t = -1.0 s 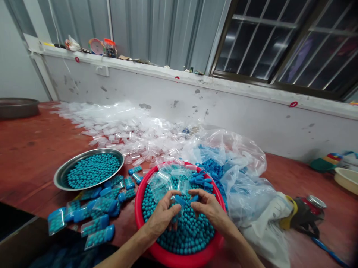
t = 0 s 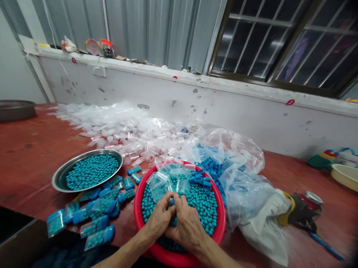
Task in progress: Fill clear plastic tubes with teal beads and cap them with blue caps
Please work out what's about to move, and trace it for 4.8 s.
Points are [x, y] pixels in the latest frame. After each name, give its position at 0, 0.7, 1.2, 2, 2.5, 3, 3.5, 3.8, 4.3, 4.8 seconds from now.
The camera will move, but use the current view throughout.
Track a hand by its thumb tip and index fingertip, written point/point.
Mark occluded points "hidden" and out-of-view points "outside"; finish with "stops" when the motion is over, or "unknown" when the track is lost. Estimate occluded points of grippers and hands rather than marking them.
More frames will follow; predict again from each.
clear plastic tube with teal beads: [173, 211] [127, 196] stops
clear plastic tube: hidden [174, 216] [173, 200] [188, 203] [183, 204] [182, 206] [181, 205] [179, 207] [183, 211] [182, 211]
blue cap: hidden hidden hidden [195, 182] [194, 192] [186, 197] [184, 197] [181, 200] [186, 203] [182, 201]
left hand: [181, 205]/[181, 199] [151, 199]/[156, 188] [176, 220]/[181, 216] [197, 198]/[193, 197] [187, 200]/[184, 198] [188, 204]/[184, 202] [186, 202]/[182, 193] [184, 200]/[182, 195] [188, 204]/[187, 198] [188, 206]/[189, 193]
right hand: [166, 226]/[171, 194] [176, 228]/[172, 212] [190, 203]/[184, 200] [196, 185]/[191, 181] [193, 194]/[190, 188] [191, 196]/[185, 194] [190, 200]/[182, 199] [187, 205]/[179, 205] [193, 203]/[190, 186] [177, 223]/[184, 185]

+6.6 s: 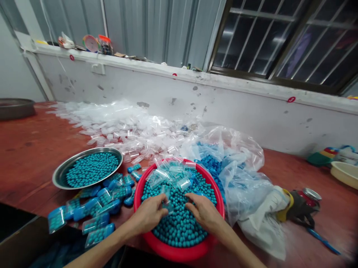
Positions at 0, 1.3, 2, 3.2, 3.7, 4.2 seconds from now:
clear plastic tube: [166, 197] [176, 203] [177, 207] stops
blue cap: hidden hidden [186, 199] [181, 198] [177, 197] [178, 198]
left hand: [166, 211]/[168, 207] [177, 198]/[176, 194] [182, 202]/[182, 197] [180, 200]/[179, 198] [180, 202]/[178, 191] [180, 200]/[179, 195]
right hand: [186, 204]/[182, 198] [189, 210]/[181, 198] [189, 202]/[186, 201] [186, 199]/[176, 195] [183, 198]/[175, 204] [184, 201]/[180, 194]

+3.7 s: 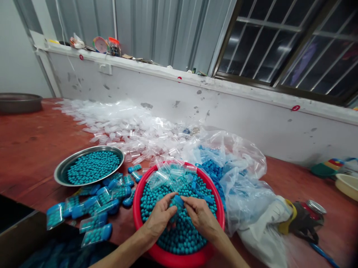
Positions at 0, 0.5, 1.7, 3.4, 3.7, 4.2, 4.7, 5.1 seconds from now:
blue cap: [178, 201] [178, 202] [171, 199] hidden hidden hidden hidden hidden
right hand: [184, 202]/[176, 208] [185, 205]/[181, 198] [165, 225]/[170, 192] [190, 206]/[186, 199] [186, 200]/[183, 189] [201, 197]/[199, 199] [189, 201]/[184, 204] [192, 200]/[186, 190]

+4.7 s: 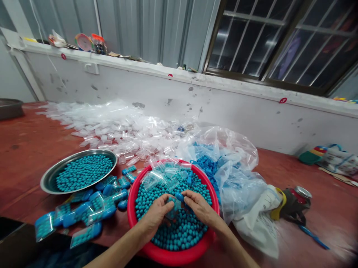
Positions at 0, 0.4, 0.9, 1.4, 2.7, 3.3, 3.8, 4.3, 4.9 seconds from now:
blue cap: [180, 197] [181, 199] [184, 202] [182, 201] [173, 199] [171, 196] [171, 197] [170, 198] hidden
left hand: [178, 202]/[176, 202] [177, 202]/[175, 203] [177, 200]/[176, 199] [178, 202]/[177, 202] [177, 201]/[178, 193] [172, 196]/[173, 192] [174, 201]/[174, 188] [176, 199]/[178, 194] [139, 191]/[140, 180]
right hand: [183, 198]/[179, 201] [188, 197]/[181, 188] [183, 207]/[175, 199] [186, 211]/[172, 203] [179, 203]/[170, 193] [180, 198]/[179, 189] [166, 227]/[172, 189] [165, 222]/[169, 191] [183, 206]/[181, 198]

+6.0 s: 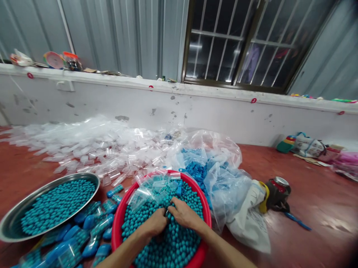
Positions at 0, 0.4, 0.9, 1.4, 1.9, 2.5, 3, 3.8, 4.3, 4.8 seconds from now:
clear plastic tube: [167, 217] [162, 219] [160, 224] [167, 218] [163, 219] stops
blue cap: hidden hidden hidden [176, 196] [167, 210] [171, 212] [168, 208] [163, 210] stops
left hand: [174, 219]/[171, 221] [167, 214]/[169, 213] [168, 222]/[166, 225] [173, 213]/[170, 215] [169, 214]/[168, 217] [167, 215]/[166, 217] [168, 214]/[169, 207] [166, 212]/[166, 204] [168, 213]/[169, 206] [167, 213]/[168, 199]
right hand: [171, 206]/[169, 208] [182, 199]/[173, 195] [175, 193]/[176, 194] [173, 198]/[172, 198] [171, 213]/[162, 209] [174, 215]/[169, 208] [171, 206]/[166, 205] [166, 214]/[159, 212] [173, 206]/[171, 196] [157, 240]/[165, 199]

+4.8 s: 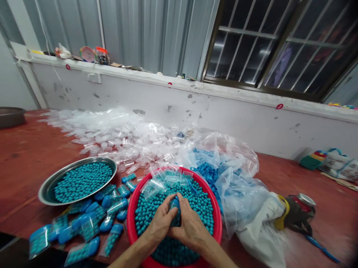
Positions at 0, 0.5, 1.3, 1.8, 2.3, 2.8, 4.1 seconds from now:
clear plastic tube: hidden hidden hidden [174, 198] [174, 198] [175, 198] [175, 210]
filled tube with blue cap: [82, 252] [82, 252] [82, 252] [82, 252] [82, 252] [88, 238] hidden
left hand: [180, 207]/[180, 194] [180, 209]/[182, 200] [181, 206]/[182, 200] [115, 199]/[112, 185] [125, 227]/[135, 211] [118, 227]/[129, 215] [182, 213]/[181, 211]
right hand: [168, 230]/[176, 194] [170, 226]/[176, 197] [165, 232]/[171, 197] [182, 213]/[182, 192] [181, 216]/[175, 209] [178, 201]/[173, 200] [181, 197]/[178, 197]

